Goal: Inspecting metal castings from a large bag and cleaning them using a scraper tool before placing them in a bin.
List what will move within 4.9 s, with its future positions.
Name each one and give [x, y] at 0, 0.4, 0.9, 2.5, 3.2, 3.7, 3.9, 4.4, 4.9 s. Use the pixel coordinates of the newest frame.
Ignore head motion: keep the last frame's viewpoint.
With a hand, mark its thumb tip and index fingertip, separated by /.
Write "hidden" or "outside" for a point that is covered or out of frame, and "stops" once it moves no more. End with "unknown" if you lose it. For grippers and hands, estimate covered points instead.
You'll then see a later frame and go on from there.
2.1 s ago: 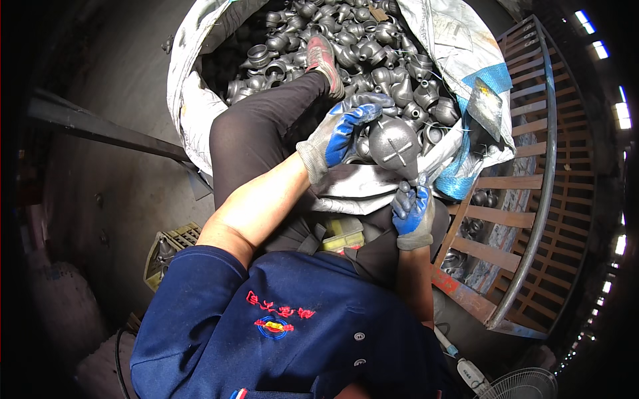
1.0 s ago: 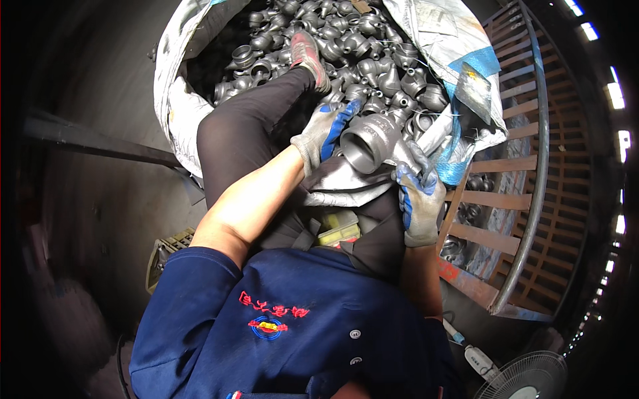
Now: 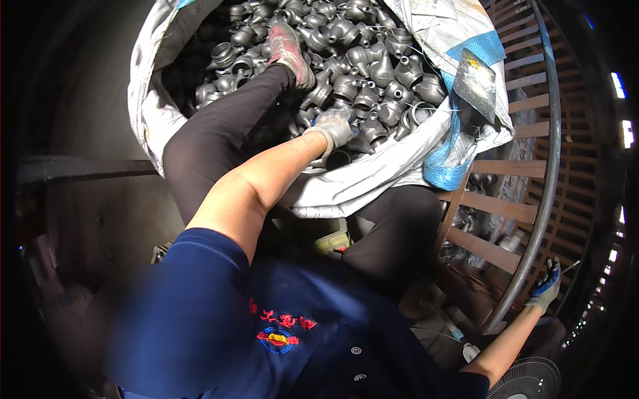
thin metal scraper tool: [569, 267] [563, 238] [558, 229] [436, 156] [402, 180] [391, 187] [395, 183] stops
gray metal casting: hidden hidden [335, 124] [344, 151] [340, 138] [346, 137] [350, 137] [357, 146] [363, 149]
left hand: [360, 130]/[348, 117] [366, 151]/[372, 148] [340, 126]/[340, 115] [342, 118]/[384, 136] [354, 170]/[356, 128] [332, 136]/[327, 107] [331, 121]/[332, 98] [336, 116]/[343, 99] [340, 124]/[352, 104]
right hand: [555, 267]/[555, 260] [547, 251]/[550, 241] [546, 246]/[551, 235] [401, 161]/[402, 140] [373, 190]/[375, 169] [363, 195]/[369, 169] [366, 192]/[374, 167] [382, 192]/[382, 174] [392, 187]/[385, 177]

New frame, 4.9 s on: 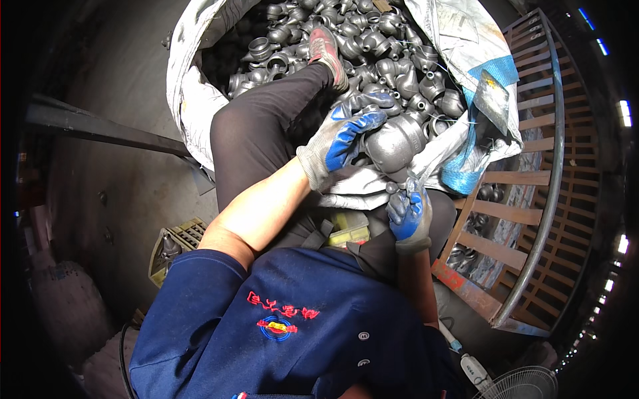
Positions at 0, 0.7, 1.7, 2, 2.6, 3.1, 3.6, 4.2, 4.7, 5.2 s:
thin metal scraper tool: [419, 182] [416, 187] [439, 174] [448, 168] [578, 226] [561, 283] [576, 258] [571, 238] [571, 243] [568, 244]
gray metal casting: [393, 145] [390, 151] [382, 151] [386, 149] [508, 201] hidden hidden hidden hidden hidden
gray metal casting: hidden hidden hidden hidden [357, 159] [363, 161] [360, 161] [358, 156] [360, 160] [348, 151]
left hand: [382, 117]/[390, 102] [379, 114]/[394, 107] [374, 135]/[377, 111] [374, 145]/[379, 123] [372, 109]/[374, 116] [348, 168]/[354, 164] [352, 162]/[353, 162] [356, 151]/[351, 135] [354, 155]/[354, 148] [341, 142]/[333, 131]
right hand: [414, 184]/[407, 175] [418, 186]/[405, 185] [422, 180]/[420, 172] [414, 179]/[429, 154] [551, 228]/[548, 208] [549, 276]/[545, 276] [566, 260]/[565, 253] [557, 239]/[556, 229] stops

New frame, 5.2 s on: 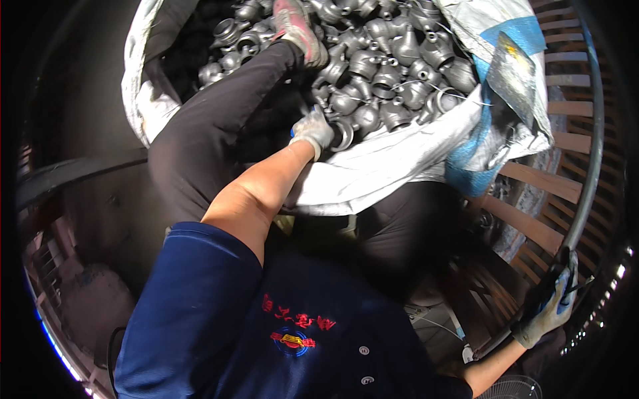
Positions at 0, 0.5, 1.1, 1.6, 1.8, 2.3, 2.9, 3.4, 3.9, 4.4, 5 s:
thin metal scraper tool: [581, 284] [529, 261] [386, 203] [455, 165] [448, 166] [447, 175] [439, 184] [422, 183] [413, 186] [424, 187] [444, 185]
gray metal casting: [337, 133] [366, 93] [358, 139] [364, 133] [365, 133] [365, 141] [363, 143] [368, 147] [372, 156] [356, 151] [357, 154]
left hand: [326, 126]/[317, 113] [354, 80]/[376, 84] [352, 141]/[375, 144] [322, 109]/[341, 102] [313, 113]/[331, 106] [327, 125]/[344, 115] [312, 115]/[329, 99] [317, 146]/[335, 105] [326, 156]/[345, 107] [323, 125]/[333, 94] [334, 161]/[344, 130]
right hand: [566, 273]/[573, 254] [562, 267]/[569, 250] [355, 209]/[397, 173] [406, 172]/[410, 158] [416, 171]/[412, 163] [412, 188]/[407, 174] [402, 197]/[410, 177] [407, 189]/[406, 188] [419, 180]/[391, 186] [416, 191]/[403, 184] [404, 202]/[411, 179]

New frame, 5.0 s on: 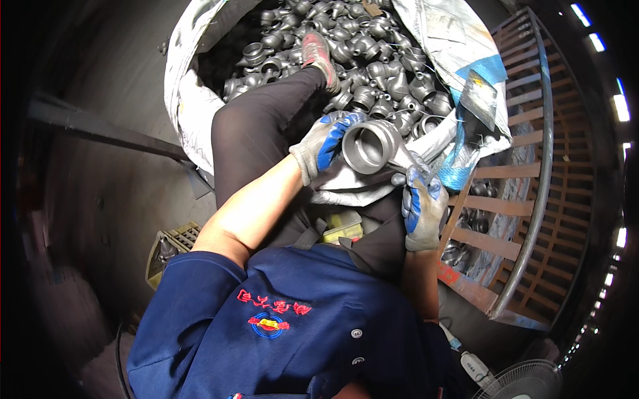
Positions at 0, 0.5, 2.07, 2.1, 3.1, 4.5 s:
thin metal scraper tool: [437, 163] [437, 171] [550, 230] [550, 230] hidden hidden
gray metal casting: hidden hidden hidden hidden [392, 131] [385, 157]
left hand: [358, 150]/[367, 127] [361, 159]/[384, 129] [422, 136]/[426, 130] [424, 134]/[426, 130] [385, 131]/[388, 124] [363, 166]/[371, 145]
right hand: [411, 176]/[414, 163] [408, 182]/[421, 158] [533, 237]/[545, 226] [533, 238]/[546, 227] [534, 231]/[544, 217] [396, 162]/[400, 148]

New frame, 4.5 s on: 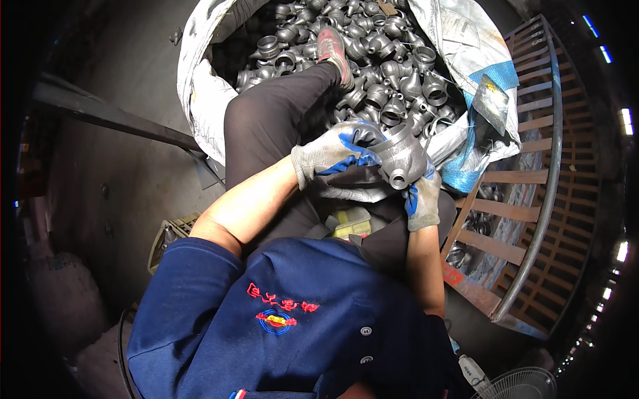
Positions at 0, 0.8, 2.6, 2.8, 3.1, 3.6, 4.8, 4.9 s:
thin metal scraper tool: hidden [430, 167] [422, 169] [408, 168] [411, 171] [409, 160] [409, 161] [416, 162]
gray metal casting: [399, 156] [383, 143] [378, 131] [369, 130] [380, 137] [373, 116] [372, 123] [368, 121]
left hand: [379, 163]/[387, 143] [366, 150]/[374, 136] [369, 106]/[390, 106] [362, 108]/[380, 107] [373, 125]/[384, 103] [350, 87]/[373, 83] [378, 117]/[398, 115] [364, 104]/[390, 105]
right hand: [410, 162]/[414, 148] [406, 177]/[409, 162] [413, 174]/[403, 165] [391, 178]/[384, 179] [391, 180]/[390, 183] [386, 173]/[387, 159] [379, 173]/[385, 148] [389, 169]/[391, 148]

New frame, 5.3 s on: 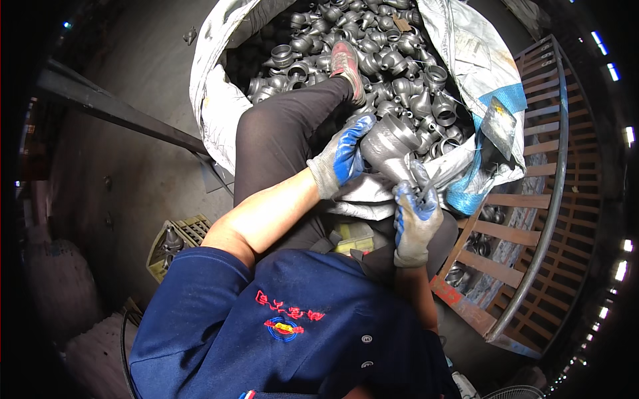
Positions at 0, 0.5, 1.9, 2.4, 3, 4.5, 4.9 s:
thin metal scraper tool: [431, 183] [435, 184] [438, 165] hidden hidden [531, 275] [427, 174]
gray metal casting: [389, 146] [399, 152] [388, 155] [475, 192] hidden hidden hidden
gray metal casting: hidden hidden hidden hidden hidden [398, 125] [407, 139]
left hand: [372, 122]/[386, 117] [379, 120]/[387, 112] [366, 120]/[373, 119] [387, 168]/[398, 148] [434, 140]/[430, 141] [385, 126]/[390, 128] [384, 132]/[394, 137]
right hand: [403, 186]/[416, 170] [422, 190]/[419, 188] [421, 176]/[421, 163] [528, 204]/[521, 188] [538, 284]/[536, 283] [499, 279]/[508, 257] [414, 178]/[431, 164]

